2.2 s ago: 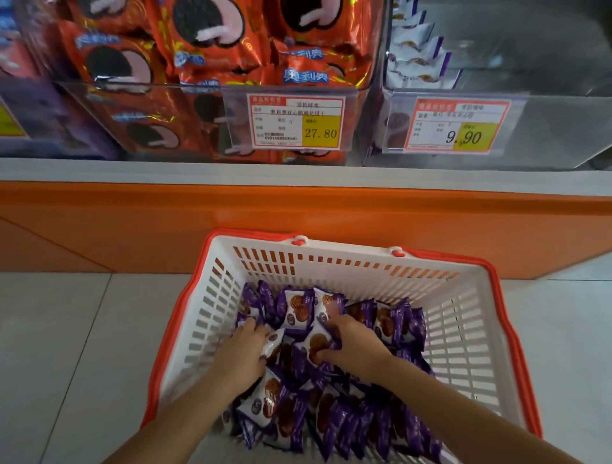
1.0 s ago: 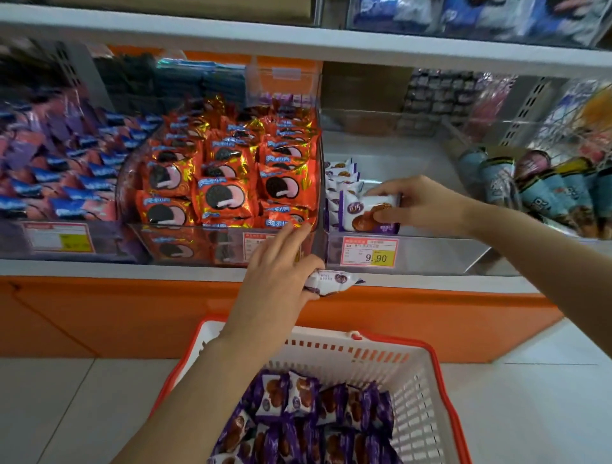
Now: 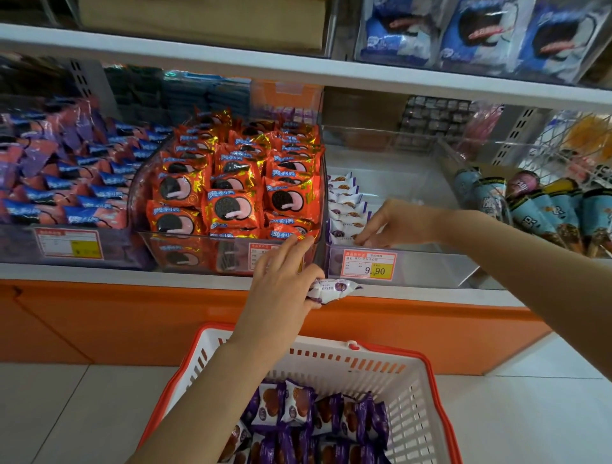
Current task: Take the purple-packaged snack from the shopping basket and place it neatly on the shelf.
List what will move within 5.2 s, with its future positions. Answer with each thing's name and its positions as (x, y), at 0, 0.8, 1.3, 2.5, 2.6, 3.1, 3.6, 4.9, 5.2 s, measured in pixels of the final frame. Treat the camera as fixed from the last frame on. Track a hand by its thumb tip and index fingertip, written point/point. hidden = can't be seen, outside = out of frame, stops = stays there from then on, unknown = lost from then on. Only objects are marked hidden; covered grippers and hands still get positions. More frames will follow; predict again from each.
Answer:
purple and white snack packet: (331, 290) (352, 236) (394, 189) (370, 182) stops
purple and white snack packet: hidden hidden hidden hidden hidden hidden (297, 400) (325, 412) (352, 377)
purple and white snack packet: hidden hidden hidden hidden hidden hidden (267, 400) (274, 405) (294, 373)
left hand: (322, 294)/(323, 269) (352, 248)/(345, 219) (328, 213)/(323, 201) (330, 213)/(327, 196) (329, 214)/(327, 197) (321, 233)/(335, 207) (218, 433)/(236, 396) (275, 413)/(277, 387) (294, 380)/(297, 351)
right hand: (365, 246)/(350, 244) (379, 202)/(352, 220) (387, 190)/(401, 184) (363, 188)/(367, 182) (364, 190)/(366, 183) (375, 258)/(365, 243) (339, 390)/(330, 367) (317, 419)/(332, 395) (345, 381)/(359, 356)

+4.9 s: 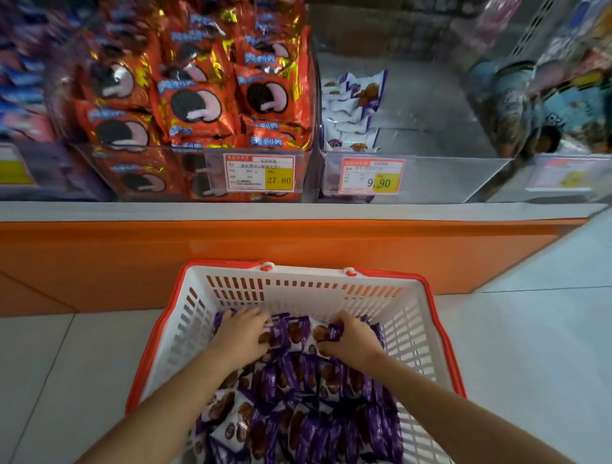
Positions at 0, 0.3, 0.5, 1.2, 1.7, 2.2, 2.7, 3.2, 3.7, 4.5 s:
purple and white snack packet: (324, 336) (353, 299) (388, 293) (536, 310) (510, 164) (408, 95) (378, 100) (369, 101) (370, 98) (373, 91)
purple and white snack packet: (272, 334) (290, 299) (316, 307) (279, 338) (342, 128) (361, 91) (364, 95) (369, 99) (373, 66) (378, 112)
left hand: (273, 341)/(273, 318) (291, 308)/(292, 279) (315, 310)/(300, 269) (280, 316)/(268, 234) (346, 119)/(325, 35) (365, 96)/(351, 69) (371, 96)/(352, 88) (374, 96)/(356, 87) (378, 70)/(360, 43) (336, 121)/(324, 124)
right hand: (316, 343)/(330, 321) (345, 305)/(359, 280) (378, 297)/(395, 278) (489, 306)/(516, 270) (486, 165)/(510, 152) (397, 101)/(422, 83) (379, 104)/(398, 85) (363, 104)/(375, 73) (372, 31)/(350, 35) (370, 113)/(375, 92)

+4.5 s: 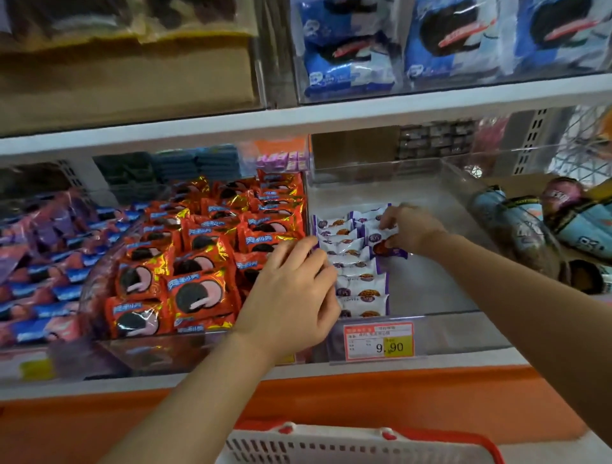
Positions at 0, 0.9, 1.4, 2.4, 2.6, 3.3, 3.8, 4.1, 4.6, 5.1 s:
purple and white snack packet: hidden hidden hidden outside outside outside outside (436, 302) (395, 246) (386, 246)
purple and white snack packet: hidden hidden hidden hidden outside outside outside (300, 292) (328, 241) (328, 248)
left hand: (332, 287)/(324, 283) (331, 290)/(322, 277) (362, 385)/(380, 372) outside outside outside outside (317, 312)/(289, 275) (344, 257)/(316, 224) (341, 260)/(318, 229)
right hand: (379, 244)/(382, 224) (393, 280)/(381, 262) (499, 436)/(460, 382) outside outside outside outside (432, 307)/(464, 288) (389, 256)/(399, 233) (394, 248)/(395, 214)

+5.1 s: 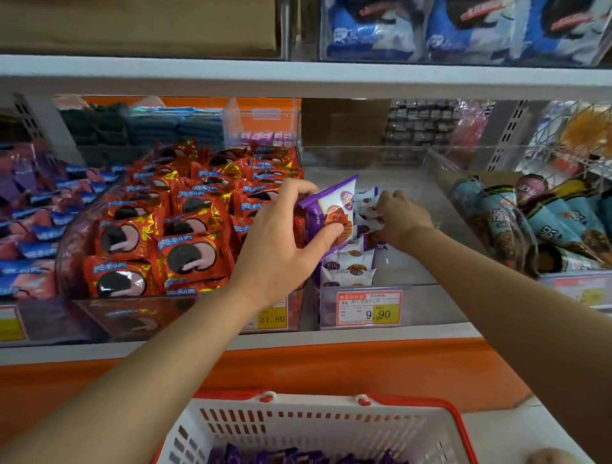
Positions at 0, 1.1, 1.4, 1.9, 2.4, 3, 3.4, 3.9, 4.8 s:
purple and white snack packet: (331, 214) (401, 244) (376, 236) (375, 238) (387, 243) stops
left hand: (344, 226)/(323, 195) (380, 326)/(374, 279) (373, 325)/(372, 278) (368, 323)/(370, 277) (363, 331)/(371, 275) outside outside outside outside
right hand: (380, 229)/(383, 197) (395, 253)/(407, 235) (378, 248)/(378, 223) (388, 234)/(380, 211) (423, 289)/(412, 261) outside outside outside outside

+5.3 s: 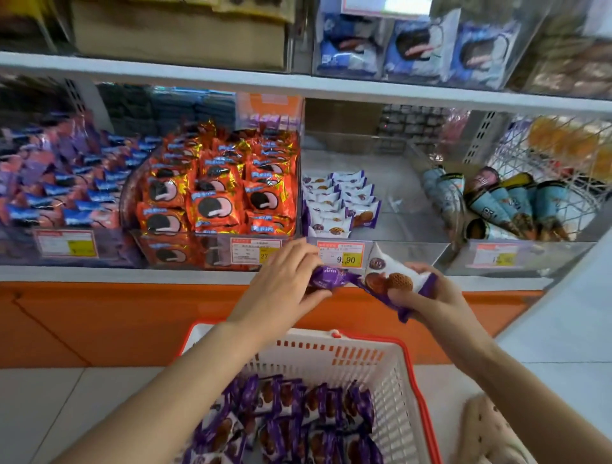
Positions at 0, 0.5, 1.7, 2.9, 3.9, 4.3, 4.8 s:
purple and white snack packet: (394, 281) (381, 208) (361, 222) hidden (366, 218) stops
purple and white snack packet: (331, 278) (332, 279) (339, 267) (375, 221) (367, 231) (370, 231) (371, 233)
left hand: (327, 296)/(317, 269) (326, 295)/(321, 269) (342, 270)/(338, 246) (331, 293)/(335, 240) (329, 296)/(331, 239) (331, 286)/(339, 231) (259, 422)/(271, 394)
right hand: (387, 293)/(390, 271) (379, 218)/(388, 199) (370, 205)/(364, 212) (373, 224)/(382, 203) (367, 233)/(366, 215) (372, 213)/(371, 215) (344, 355)/(339, 340)

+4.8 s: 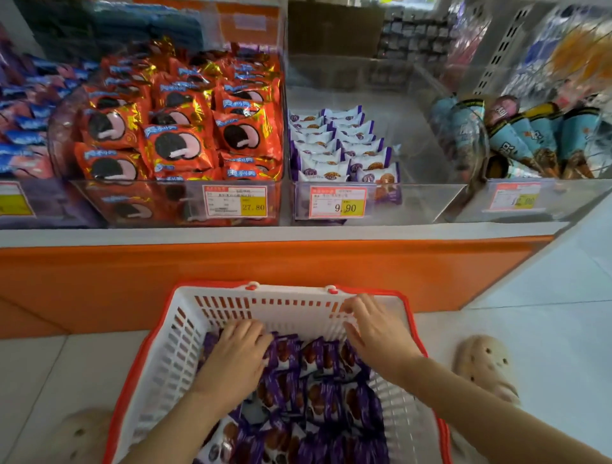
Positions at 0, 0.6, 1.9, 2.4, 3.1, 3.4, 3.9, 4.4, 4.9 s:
purple and white snack packet: (354, 404) (317, 396) (338, 316) (398, 154) (391, 198) (389, 194) (383, 201) stops
purple and white snack packet: hidden (226, 409) (280, 264) (322, 228) (326, 232) (326, 232) (342, 190) (402, 149) (420, 169)
left hand: (254, 385)/(265, 357) (227, 451)/(242, 406) (294, 279)/(276, 234) (322, 229)/(327, 189) (314, 265)/(315, 228) (313, 257)/(316, 222) (347, 201)/(347, 147) (384, 155)/(383, 108) (364, 195)/(361, 185)
right hand: (342, 315)/(336, 299) (316, 400)/(326, 364) (348, 342)/(336, 293) (401, 179)/(406, 146) (388, 205)/(380, 177) (384, 180)/(375, 172) (371, 170)/(359, 161) (406, 151)/(400, 125) (425, 176)/(412, 156)

